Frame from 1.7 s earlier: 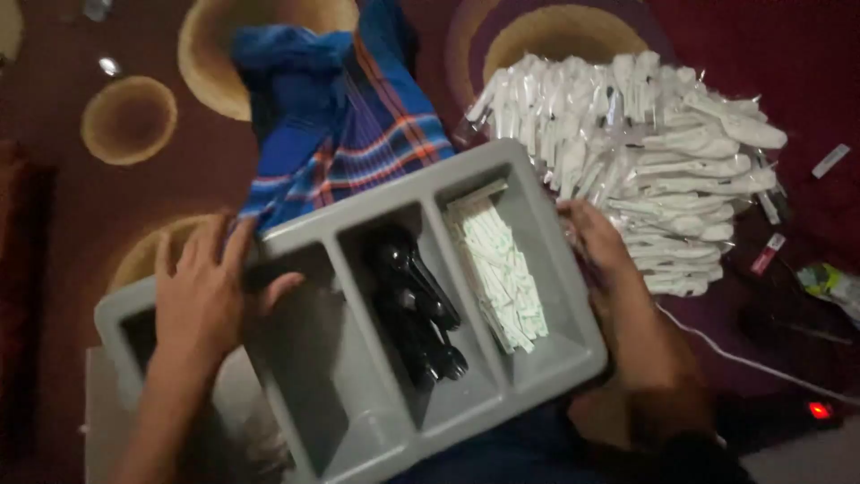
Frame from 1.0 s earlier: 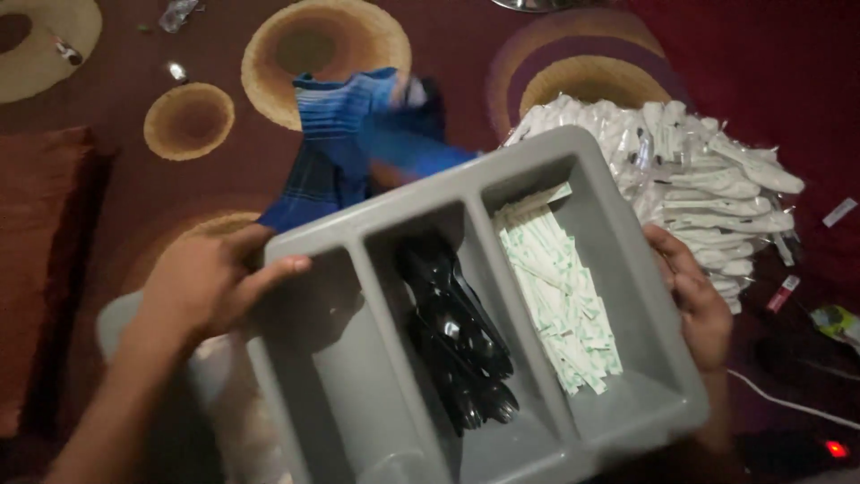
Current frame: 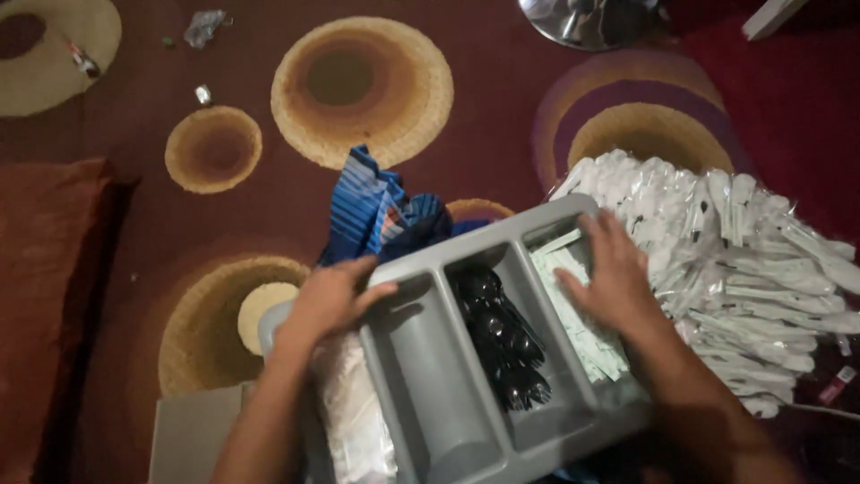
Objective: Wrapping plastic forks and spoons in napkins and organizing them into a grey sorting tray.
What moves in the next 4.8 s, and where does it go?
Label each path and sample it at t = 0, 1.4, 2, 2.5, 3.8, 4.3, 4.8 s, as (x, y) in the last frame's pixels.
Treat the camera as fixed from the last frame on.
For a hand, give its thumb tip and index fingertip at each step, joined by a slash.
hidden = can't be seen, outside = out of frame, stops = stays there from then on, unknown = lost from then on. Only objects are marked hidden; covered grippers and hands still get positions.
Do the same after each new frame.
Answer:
grey cutlery sorting tray: (465, 360) (476, 349) (482, 324) (473, 332) (493, 366) (478, 378) (480, 380)
beige hinged napkin box: (222, 441) (233, 322) (214, 308) stops
left hand: (392, 289)/(376, 266) (257, 365)/(260, 354) (275, 321)/(267, 307) (291, 353)/(292, 337) outside (366, 292)/(343, 256) (390, 302)/(374, 279)
right hand: (555, 271)/(583, 214) (587, 278)/(603, 228) (625, 266)/(639, 217) (617, 276)/(650, 216) (643, 294)/(653, 235) (636, 322)/(658, 256) (522, 293)/(523, 246)

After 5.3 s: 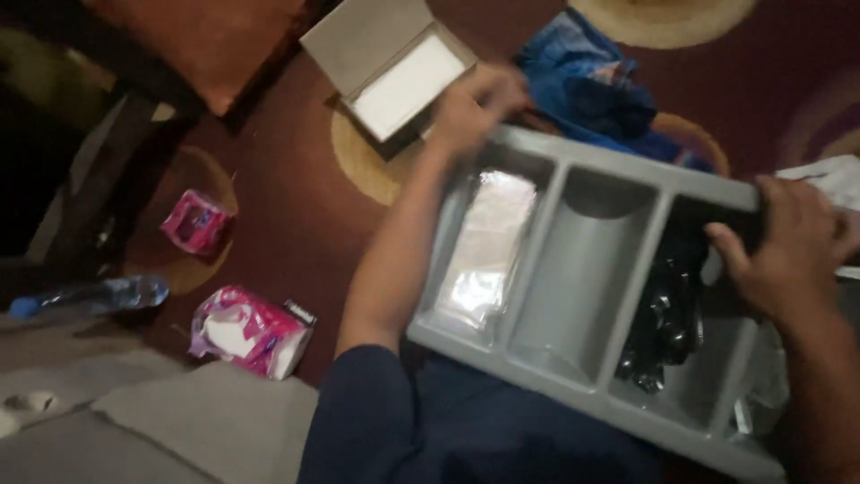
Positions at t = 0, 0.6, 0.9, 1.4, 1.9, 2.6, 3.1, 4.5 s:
grey cutlery sorting tray: (625, 293) (633, 263) (650, 248) (651, 247) (651, 255) (641, 274) (645, 274) (647, 289)
beige hinged napkin box: (399, 78) (389, 85) (375, 137) (362, 149) (360, 146) (402, 145) stops
white paper napkin: hidden hidden hidden hidden hidden (403, 164) (406, 162) (504, 154)
left hand: (516, 97)/(523, 93) (394, 150)/(390, 154) (392, 181)/(386, 185) (374, 191)/(379, 197) (382, 187)/(382, 191) (390, 198)/(386, 200) (376, 183)/(371, 182) (524, 171)/(540, 154)
right hand: (716, 231)/(764, 179) (728, 216)/(759, 168) (736, 208)/(728, 202) (742, 223)/(742, 203) (746, 208)/(751, 199) (730, 210)/(781, 152) (736, 219)/(780, 159) (731, 214)/(768, 162)

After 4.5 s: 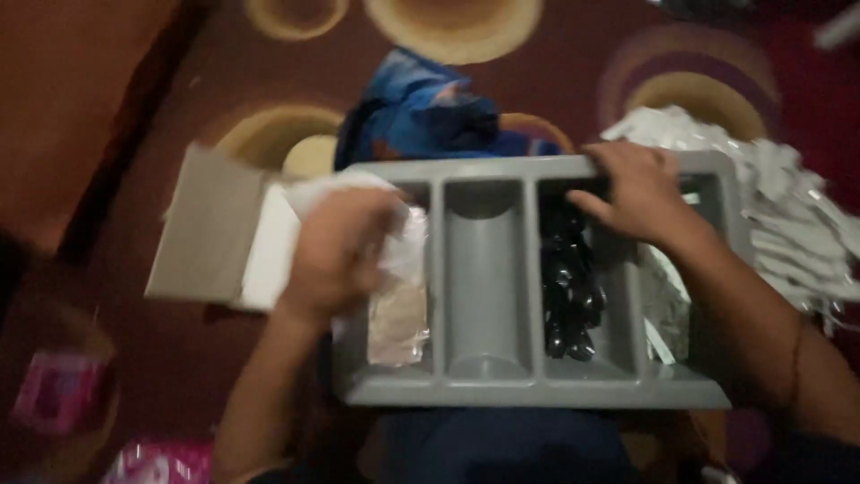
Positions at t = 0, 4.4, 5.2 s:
grey cutlery sorting tray: (533, 280) (494, 314) (513, 336)
white paper napkin: (365, 215) (479, 245) (479, 245)
left hand: (390, 225)/(399, 207) (422, 184)/(402, 202) (388, 214)/(382, 192)

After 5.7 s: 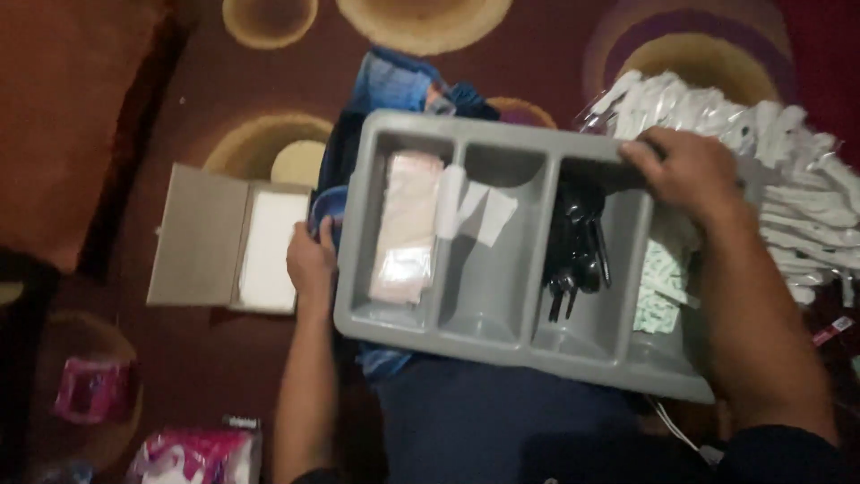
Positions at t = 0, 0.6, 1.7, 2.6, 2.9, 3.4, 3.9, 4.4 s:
grey cutlery sorting tray: (543, 253) (559, 244) (525, 255) (529, 263) (528, 262) (525, 262) (529, 258) (547, 252)
white paper napkin: (477, 210) (477, 210) (477, 210) (477, 210) (458, 235) (453, 234) (471, 243) (509, 215)
left hand: (327, 224)/(314, 235) (272, 277)/(257, 290) (345, 298)/(348, 299) (419, 192)/(416, 190) (417, 212)/(411, 208) (410, 214)/(404, 211) (479, 215)/(474, 213) (517, 211)/(521, 205)
right hand: (627, 145)/(636, 155) (621, 131)/(632, 132) (587, 142)/(603, 137) (579, 156)/(582, 135) (578, 155)/(582, 133) (574, 155)/(579, 133) (581, 158)/(583, 135) (567, 210)/(548, 166)

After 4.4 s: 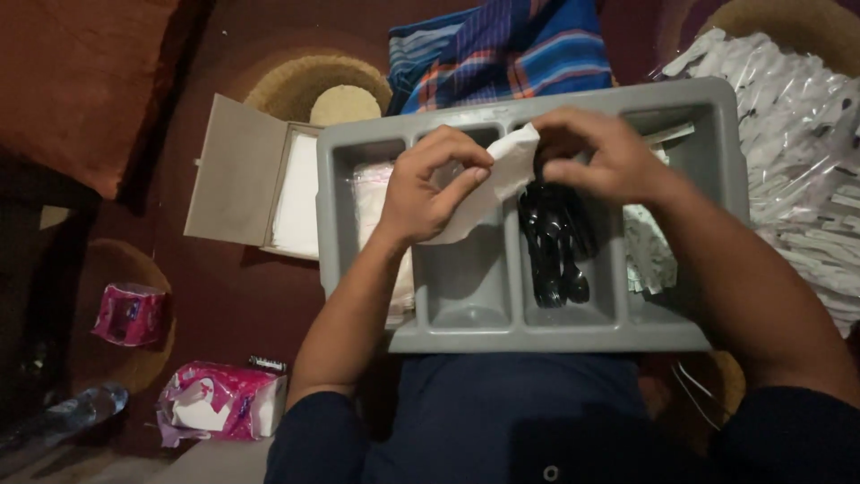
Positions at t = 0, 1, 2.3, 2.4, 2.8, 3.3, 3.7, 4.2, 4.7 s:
white paper napkin: (486, 181) (512, 206) (514, 199) (514, 197) (520, 190) (522, 173) (626, 86) (639, 116) (557, 209)
white paper napkin: hidden hidden hidden hidden hidden (481, 179) (425, 125) (435, 135) (450, 117)
left hand: (486, 175)/(490, 168) (524, 233)/(521, 215) (492, 170)/(492, 164) (490, 169)/(492, 163) (502, 177)/(503, 150) (461, 140)/(460, 132) (378, 83)/(365, 69) (486, 150)/(471, 85) (557, 225)/(559, 208)
right hand: (551, 174)/(532, 125) (527, 187)/(511, 171) (539, 156)/(534, 148) (539, 155)/(537, 155) (537, 146)/(538, 154) (559, 125)/(561, 126) (737, 23)/(725, 41) (705, 90)/(703, 97) (584, 139)/(578, 145)

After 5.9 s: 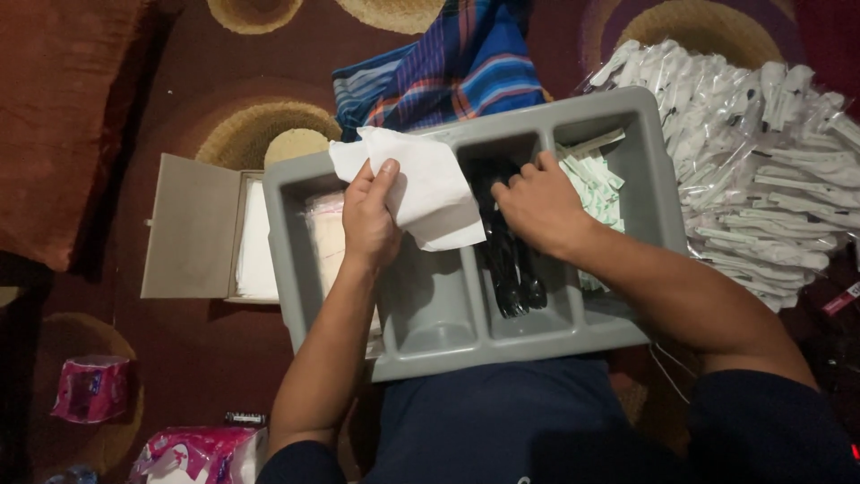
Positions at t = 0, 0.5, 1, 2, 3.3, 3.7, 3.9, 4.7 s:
black plastic fork: hidden (516, 202) (549, 172) (437, 178) (443, 204) (444, 204) (446, 204) (450, 197)
left hand: (388, 164)/(395, 156) (391, 165)/(398, 157) (393, 166)/(399, 158) (409, 169)/(407, 155) (430, 170)/(412, 159) stops
right hand: (508, 199)/(511, 194) (525, 189)/(526, 183) (576, 178)/(577, 168) (467, 206)/(463, 193) (453, 232)/(446, 189) (450, 234)/(448, 192) (453, 229)/(450, 194) (456, 222)/(455, 197)

